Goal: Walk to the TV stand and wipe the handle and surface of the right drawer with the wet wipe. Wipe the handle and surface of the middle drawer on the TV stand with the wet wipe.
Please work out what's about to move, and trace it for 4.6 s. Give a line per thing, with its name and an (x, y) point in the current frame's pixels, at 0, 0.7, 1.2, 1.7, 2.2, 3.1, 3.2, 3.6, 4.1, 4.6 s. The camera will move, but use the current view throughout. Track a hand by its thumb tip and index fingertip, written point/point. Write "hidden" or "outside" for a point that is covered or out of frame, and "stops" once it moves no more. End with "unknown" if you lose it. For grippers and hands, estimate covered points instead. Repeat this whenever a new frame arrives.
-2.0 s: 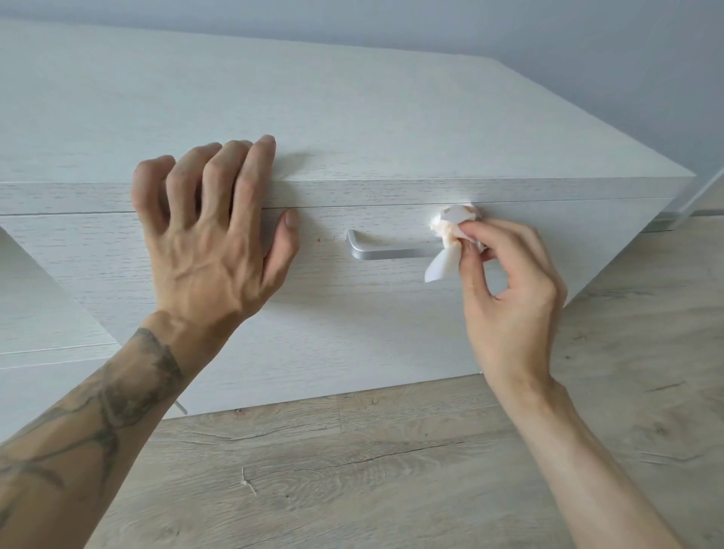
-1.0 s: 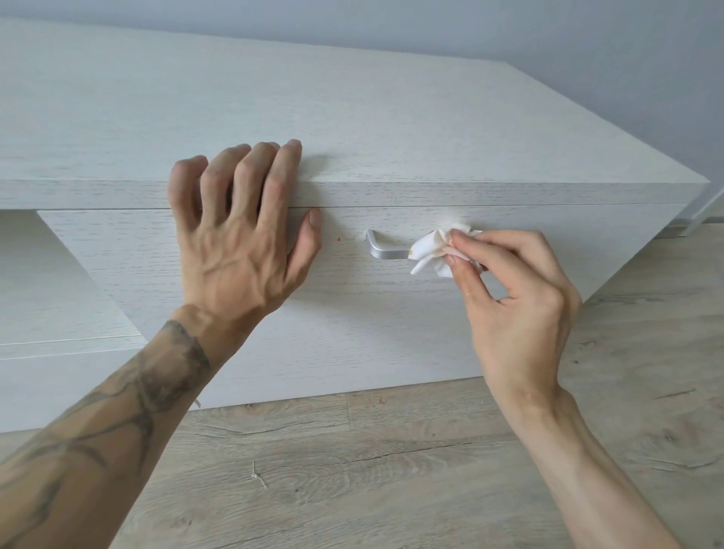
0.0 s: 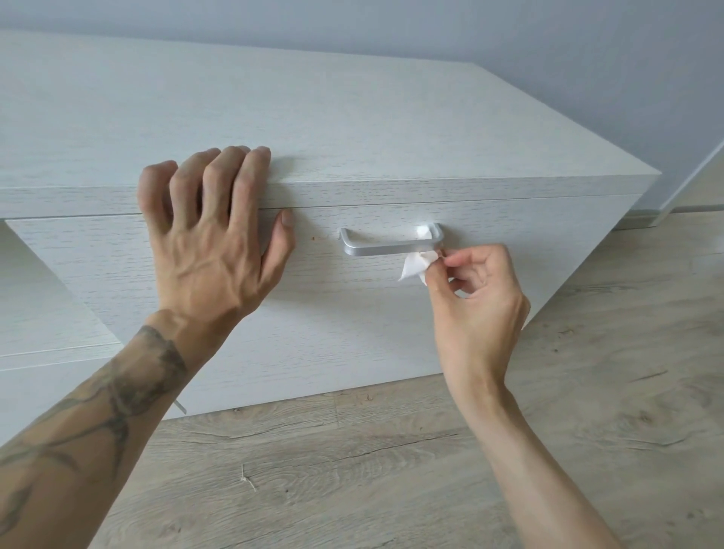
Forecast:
stained white wet wipe: (420, 261) (404, 255) (403, 255) (356, 256) (413, 252) (64, 239) outside outside outside outside
left hand: (273, 203)/(239, 149) (275, 204)/(240, 153) (274, 204)/(241, 155) (274, 204)/(239, 155) (275, 205)/(240, 158) outside outside outside outside outside
right hand: (434, 262)/(450, 263) (433, 261)/(447, 290) (420, 263)/(414, 255) (375, 269)/(373, 261) (427, 266)/(427, 253) (117, 242)/(119, 233) outside outside outside outside

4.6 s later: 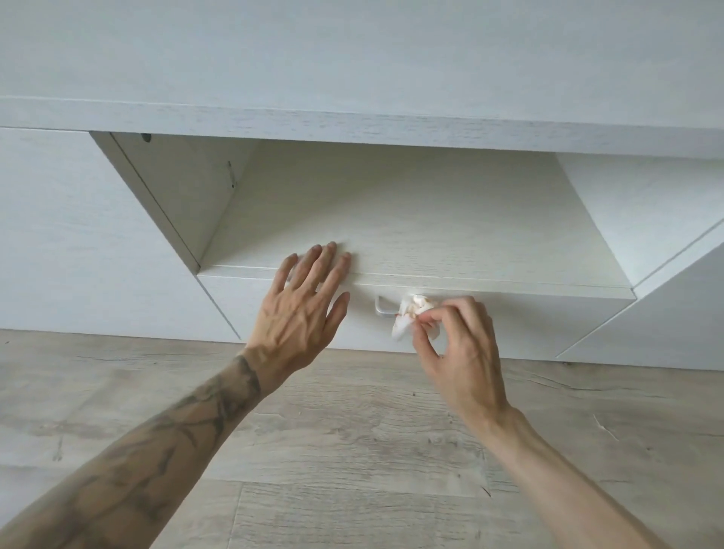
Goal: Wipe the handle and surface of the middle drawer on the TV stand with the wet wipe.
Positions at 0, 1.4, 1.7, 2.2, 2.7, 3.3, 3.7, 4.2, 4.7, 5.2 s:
stained white wet wipe: (414, 312) (395, 316) (380, 313) (384, 310) (373, 310) (382, 308) (381, 307) (370, 298) (376, 297) (451, 308)
right hand: (421, 323)/(427, 322) (408, 314)/(409, 304) (392, 314)/(395, 304) (401, 314)/(398, 307) (377, 307)/(379, 303) (379, 300)/(379, 305) (396, 305)/(396, 302) (378, 309)/(381, 307) (380, 309)/(378, 306) (460, 318)/(460, 305)

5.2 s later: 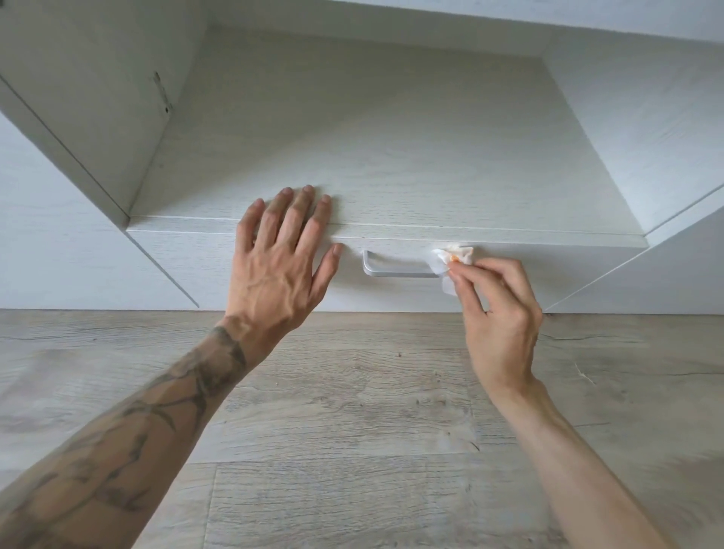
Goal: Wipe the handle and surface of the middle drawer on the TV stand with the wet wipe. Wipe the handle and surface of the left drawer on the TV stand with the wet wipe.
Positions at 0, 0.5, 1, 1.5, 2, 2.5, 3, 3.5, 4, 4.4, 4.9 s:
stained white wet wipe: (451, 263) (441, 264) (372, 271) (386, 269) (429, 287) (425, 285) (386, 281) (413, 288) (361, 283) (435, 293) (214, 176)
left hand: (330, 240)/(311, 190) (331, 239)/(312, 192) (332, 240)/(311, 191) (332, 239)/(311, 190) (332, 240)/(311, 192) (332, 239)/(311, 192) (332, 239)/(311, 191) (332, 240)/(311, 192) (333, 240)/(311, 192) (330, 245)/(315, 194) (74, 251)/(76, 183)
right hand: (462, 273)/(463, 259) (456, 273)/(456, 252) (389, 274)/(382, 262) (402, 275)/(398, 264) (443, 285)/(449, 278) (435, 288)/(450, 308) (397, 286)/(408, 309) (428, 286)/(431, 273) (371, 288)/(372, 282) (449, 296)/(455, 291) (252, 180)/(225, 142)

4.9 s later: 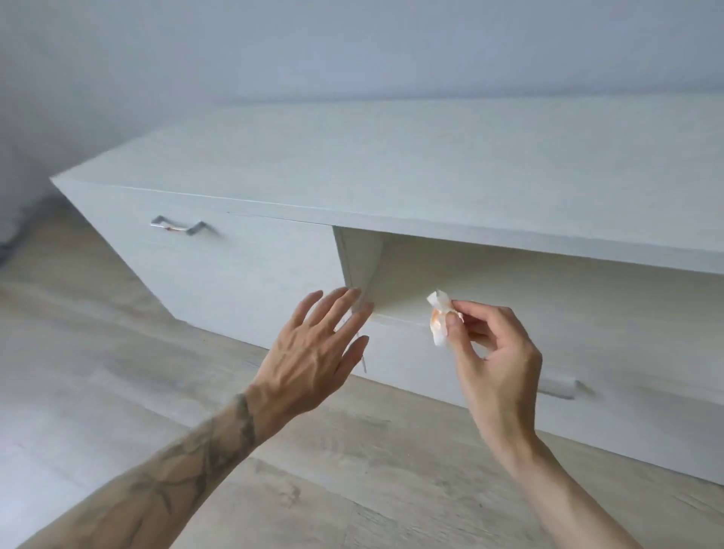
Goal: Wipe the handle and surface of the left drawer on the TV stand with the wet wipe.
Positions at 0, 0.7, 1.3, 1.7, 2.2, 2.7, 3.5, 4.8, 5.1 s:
stained white wet wipe: (440, 317) (174, 213) (177, 224) (168, 227) (183, 227) (180, 220) (156, 224) (145, 217) (153, 217)
left hand: (361, 333)/(365, 302) (129, 204)/(134, 173) (134, 200)/(137, 172) (137, 200)/(136, 173) (148, 199)/(142, 173) (148, 200)/(142, 174) (148, 200)/(144, 175) (144, 199)/(135, 173) (144, 198)/(136, 174)
right hand: (454, 319)/(451, 307) (183, 214)/(173, 205) (178, 225)/(182, 216) (172, 227)/(173, 222) (184, 230)/(187, 225) (181, 224)/(181, 220) (162, 228)/(160, 225) (151, 221)/(149, 215) (151, 224)/(156, 217)

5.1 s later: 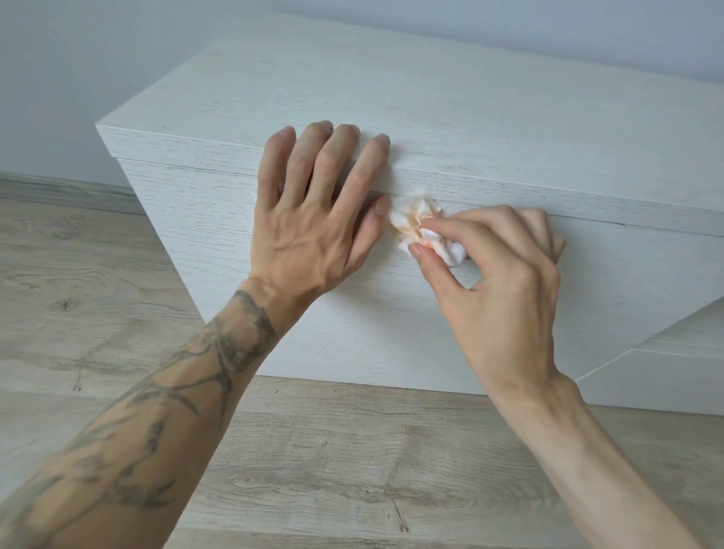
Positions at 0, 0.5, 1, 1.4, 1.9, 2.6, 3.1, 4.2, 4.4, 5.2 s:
stained white wet wipe: (421, 228) (423, 235) (418, 233) (521, 244) (512, 250) (406, 232) (529, 273) (459, 273) (425, 235) (454, 233)
right hand: (422, 243)/(430, 228) (438, 243)/(437, 244) (430, 235)/(427, 238) (537, 257)/(541, 247) (535, 272)/(533, 252) (436, 250)/(426, 236) (540, 276)/(556, 282) (477, 270)/(490, 287) (446, 251)/(442, 240) (473, 264)/(474, 243)

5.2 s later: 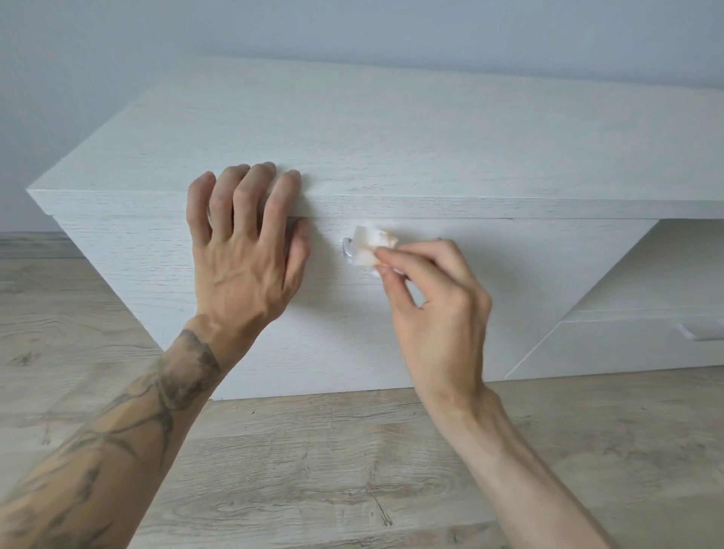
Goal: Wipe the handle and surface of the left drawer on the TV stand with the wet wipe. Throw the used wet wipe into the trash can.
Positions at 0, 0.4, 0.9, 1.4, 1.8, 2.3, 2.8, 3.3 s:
stained white wet wipe: (371, 246) (436, 164) hidden hidden hidden hidden hidden outside
left hand: (286, 216)/(274, 174) (303, 152)/(292, 130) unknown
right hand: (391, 270)/(388, 252) (453, 180)/(449, 156) unknown

